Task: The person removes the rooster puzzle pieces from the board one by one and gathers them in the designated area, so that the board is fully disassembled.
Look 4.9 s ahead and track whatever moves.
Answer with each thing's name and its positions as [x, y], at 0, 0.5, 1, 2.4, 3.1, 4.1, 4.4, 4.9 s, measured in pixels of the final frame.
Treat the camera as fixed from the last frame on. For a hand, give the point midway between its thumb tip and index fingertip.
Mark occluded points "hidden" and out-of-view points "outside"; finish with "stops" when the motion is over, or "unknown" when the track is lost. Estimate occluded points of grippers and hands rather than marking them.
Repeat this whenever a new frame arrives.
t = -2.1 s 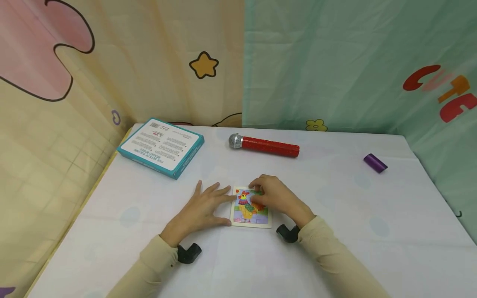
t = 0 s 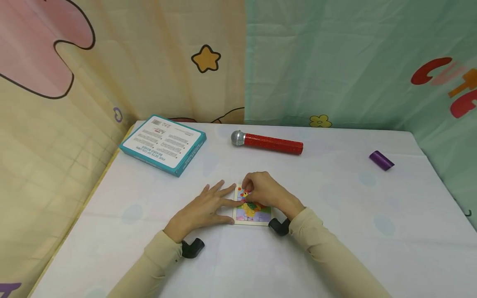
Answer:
rooster head puzzle piece with red sun: [243, 193] [244, 192] [245, 192] [248, 188] [283, 191] stops
right hand: [241, 196] [244, 196] [244, 196] [248, 188] [284, 189] [284, 189] [266, 191] [249, 197]

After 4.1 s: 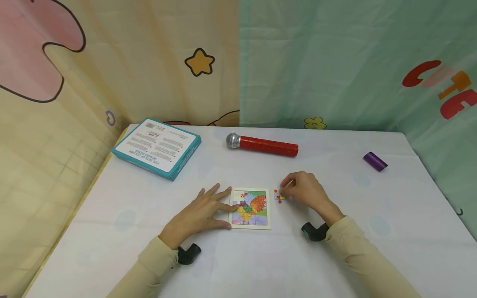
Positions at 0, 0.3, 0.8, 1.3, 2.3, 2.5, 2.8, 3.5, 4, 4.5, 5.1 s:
blue sky puzzle piece: [250, 196] [250, 196] [248, 197] [250, 196] [250, 196] [252, 194] [259, 194] [294, 196] stops
right hand: [280, 191] [262, 194] [244, 199] [244, 200] [250, 193] [252, 192] [261, 191] [295, 192] [295, 193] [295, 192] [277, 191]

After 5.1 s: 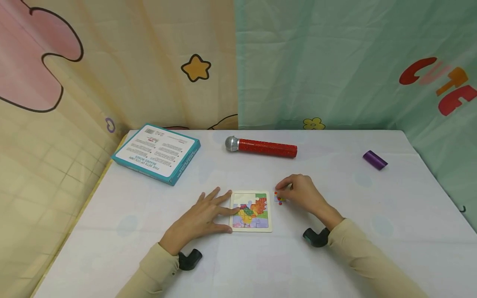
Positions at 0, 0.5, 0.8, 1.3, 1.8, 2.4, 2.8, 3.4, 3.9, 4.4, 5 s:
green and red corner puzzle piece: [261, 199] hidden hidden hidden [261, 200] [261, 198] [262, 198] [301, 198] [311, 197] stops
right hand: [277, 193] [255, 195] [255, 195] [254, 193] [256, 196] [258, 193] [264, 195] [301, 193] [312, 193] [311, 193] [302, 189]

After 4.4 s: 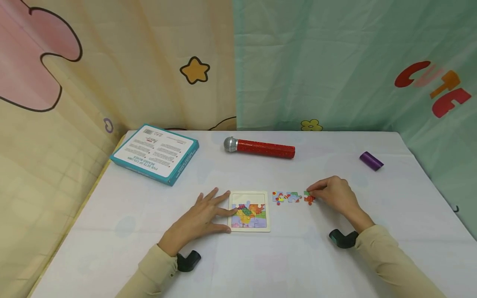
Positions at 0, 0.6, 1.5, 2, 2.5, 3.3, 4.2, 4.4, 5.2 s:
rooster chest puzzle piece: [238, 212] [238, 212] [238, 211] [238, 210] [239, 209] [251, 208] [279, 210] stops
left hand: [231, 224] [231, 221] [234, 212] [234, 211] unknown
right hand: [309, 193] [300, 189] [241, 210] [241, 211] [240, 210] [257, 209] [282, 208] [283, 210] [275, 207]

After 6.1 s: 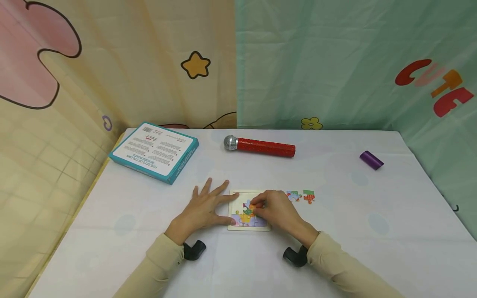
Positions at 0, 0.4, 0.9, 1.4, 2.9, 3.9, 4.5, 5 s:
rooster wing puzzle piece: [249, 209] [249, 208] [249, 207] [250, 206] [276, 207] [296, 210] stops
right hand: [251, 210] [252, 209] [251, 209] [251, 209] [276, 207] [298, 207] stops

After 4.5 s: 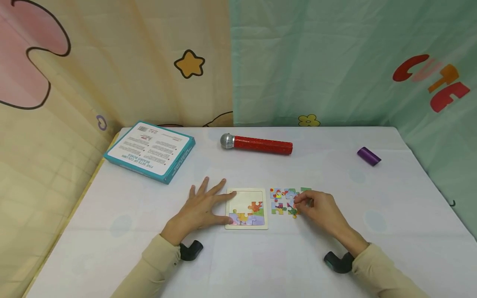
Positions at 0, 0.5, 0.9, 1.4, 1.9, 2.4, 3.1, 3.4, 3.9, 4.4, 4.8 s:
right hand: [297, 206] [297, 204] [285, 202] [259, 207] [259, 210] [259, 209] [259, 210] [257, 212] [256, 212] [260, 204] [265, 203]

